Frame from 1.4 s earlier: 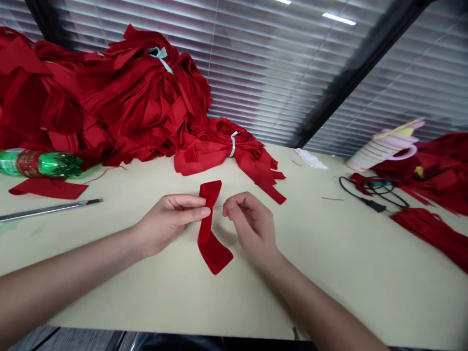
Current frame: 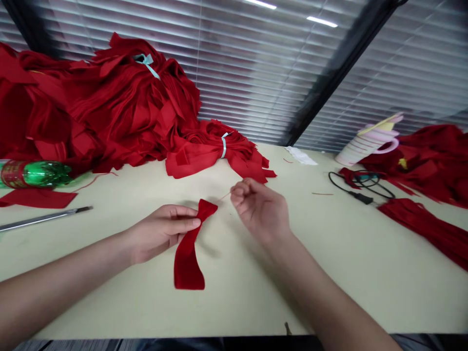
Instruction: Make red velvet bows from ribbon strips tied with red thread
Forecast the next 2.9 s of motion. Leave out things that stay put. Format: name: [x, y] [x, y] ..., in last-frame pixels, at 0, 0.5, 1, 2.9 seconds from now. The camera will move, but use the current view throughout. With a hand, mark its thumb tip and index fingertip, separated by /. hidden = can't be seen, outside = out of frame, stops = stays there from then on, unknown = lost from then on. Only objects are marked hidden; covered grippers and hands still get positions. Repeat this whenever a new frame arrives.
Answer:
red velvet ribbon strip: [193, 234] [193, 231] [204, 227] [212, 194]
left hand: [202, 221]/[206, 218] [198, 213]/[205, 205] [196, 210]/[200, 204] [155, 167]/[147, 167]
right hand: [249, 181]/[250, 187] [248, 184]/[258, 169] [202, 216]/[204, 219] [272, 173]/[280, 174]

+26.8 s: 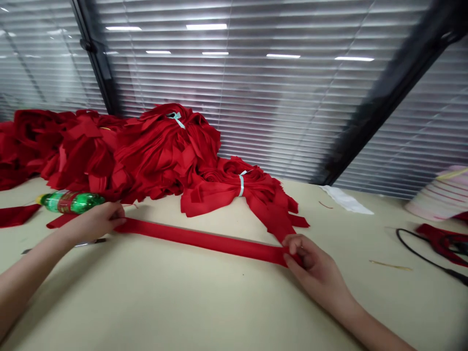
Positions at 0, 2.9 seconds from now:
long slim metal tool: [79, 245] [131, 213]
left hand: [126, 217]/[119, 222] [70, 187]/[101, 186]
right hand: [287, 253]/[293, 255] [106, 214]/[114, 209]

